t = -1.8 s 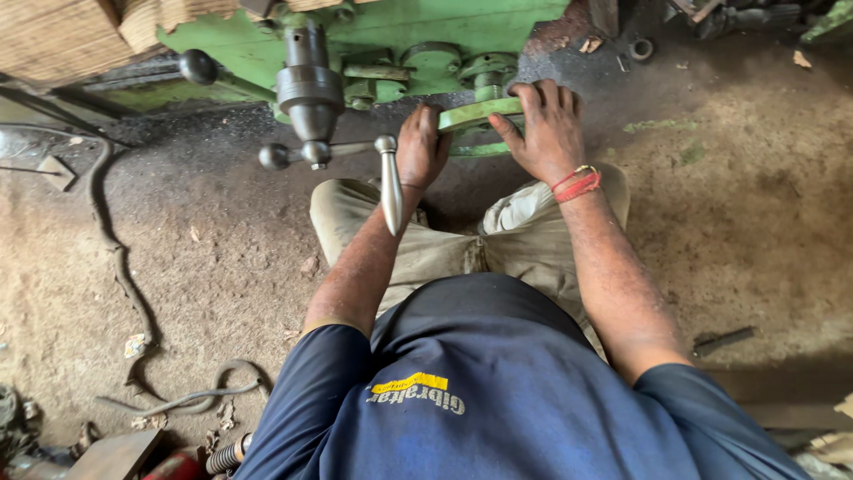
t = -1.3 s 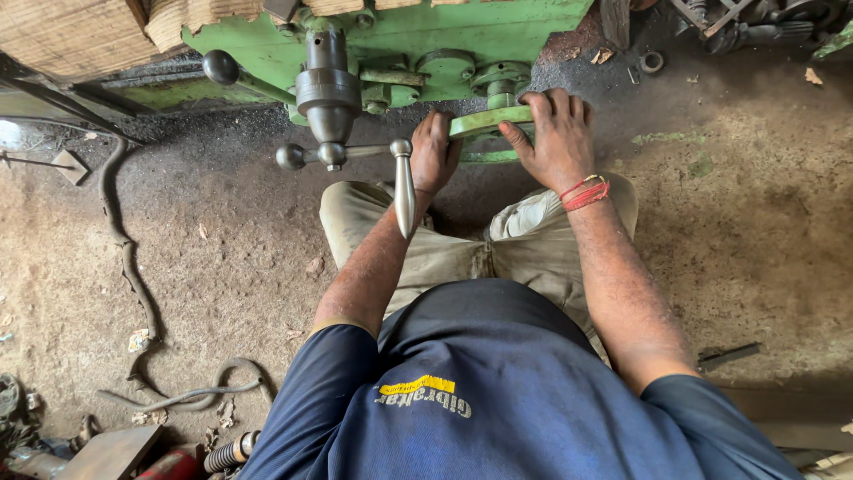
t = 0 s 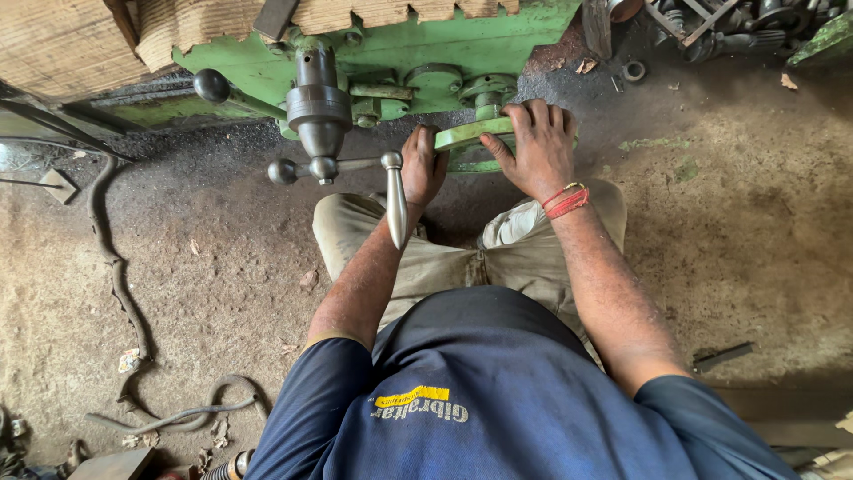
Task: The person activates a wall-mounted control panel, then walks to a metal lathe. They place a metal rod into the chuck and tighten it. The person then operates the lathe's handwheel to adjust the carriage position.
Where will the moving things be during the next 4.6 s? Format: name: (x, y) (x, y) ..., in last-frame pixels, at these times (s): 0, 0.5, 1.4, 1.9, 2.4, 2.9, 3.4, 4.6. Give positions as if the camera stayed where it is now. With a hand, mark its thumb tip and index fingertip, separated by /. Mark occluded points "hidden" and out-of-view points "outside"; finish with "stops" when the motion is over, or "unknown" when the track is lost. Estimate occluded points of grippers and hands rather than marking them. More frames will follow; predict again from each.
left hand: (445, 144)/(440, 128) (443, 145)/(439, 127) (443, 147)/(437, 131) (445, 146)/(434, 128) (461, 147)/(448, 123) stops

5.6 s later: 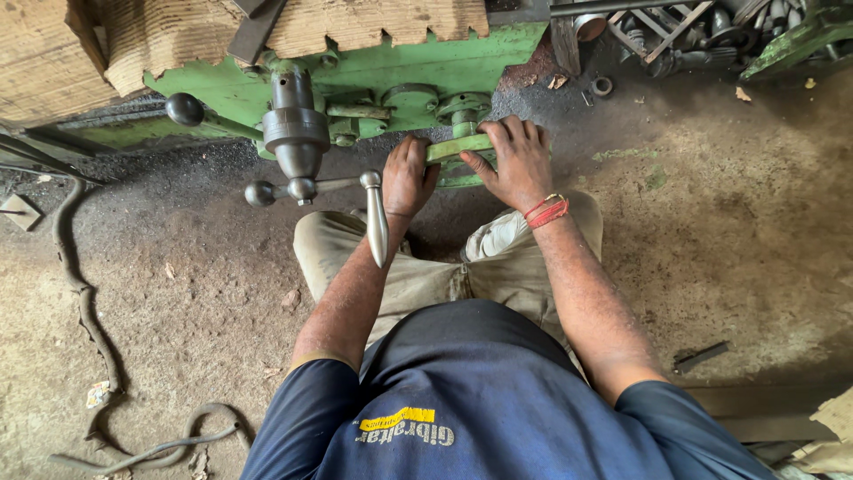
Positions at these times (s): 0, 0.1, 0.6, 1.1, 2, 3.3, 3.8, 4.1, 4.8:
right hand: (461, 158)/(485, 128) (461, 158)/(484, 128) (459, 158)/(483, 128) (458, 158)/(481, 128) (454, 158)/(479, 126) (448, 156)/(473, 127) stops

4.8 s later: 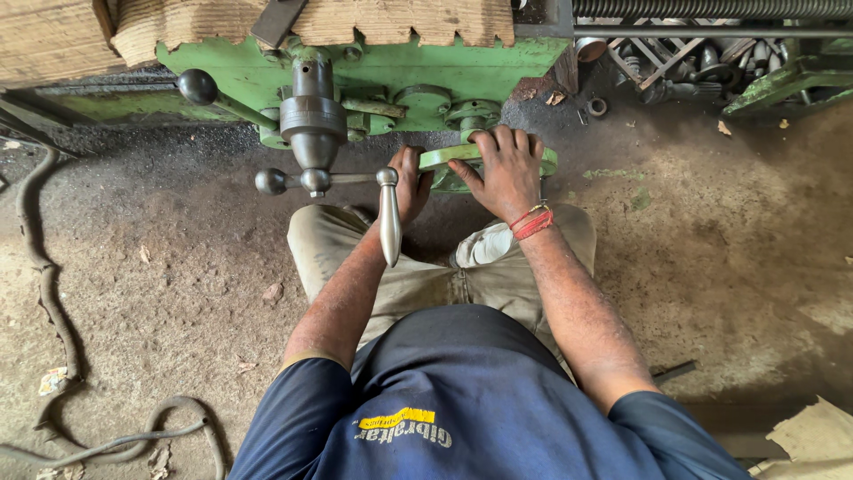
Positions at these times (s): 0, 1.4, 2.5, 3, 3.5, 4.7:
left hand: (428, 171)/(424, 154) (455, 173)/(442, 137) (470, 157)/(449, 130) (469, 156)/(447, 135) (466, 156)/(445, 140) (451, 165)/(431, 148)
right hand: (449, 165)/(477, 139) (445, 157)/(465, 124) (506, 149)/(520, 121) (502, 148)/(519, 119) (500, 149)/(518, 120) (460, 160)/(494, 144)

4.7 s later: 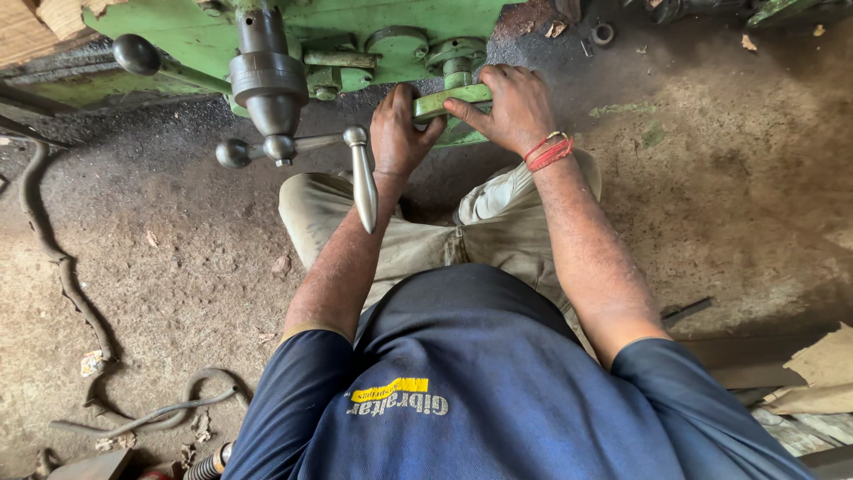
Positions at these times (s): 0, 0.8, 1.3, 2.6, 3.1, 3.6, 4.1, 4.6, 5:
right hand: (445, 108)/(483, 85) (443, 110)/(479, 82) (439, 111)/(475, 86) (439, 110)/(474, 83) (437, 109)/(474, 82) (435, 109)/(473, 78) stops

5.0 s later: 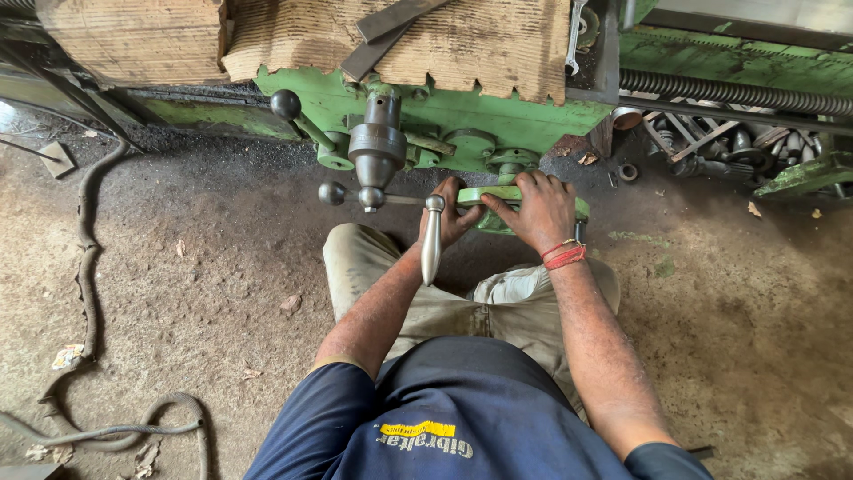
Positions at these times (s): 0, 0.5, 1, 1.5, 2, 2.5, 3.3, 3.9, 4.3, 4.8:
right hand: (483, 202)/(519, 183) (481, 202)/(517, 183) (481, 198)/(516, 182) (479, 197)/(515, 183) (477, 198)/(514, 185) (475, 199)/(513, 182) (471, 199)/(509, 182) (468, 198)/(506, 183) stops

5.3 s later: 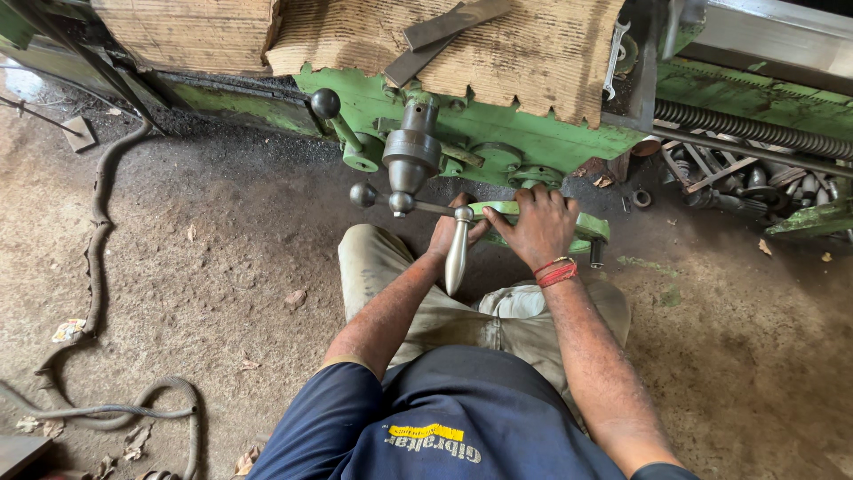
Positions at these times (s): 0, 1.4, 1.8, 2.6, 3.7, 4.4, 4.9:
left hand: (490, 219)/(471, 206) (479, 220)/(463, 199) (511, 223)/(508, 201) (502, 219)/(498, 200) stops
right hand: (484, 212)/(520, 197) (522, 225)/(551, 213) (513, 221)/(547, 206) (524, 229)/(545, 204) (533, 225)/(550, 198) (533, 226)/(547, 203) (535, 226)/(545, 206)

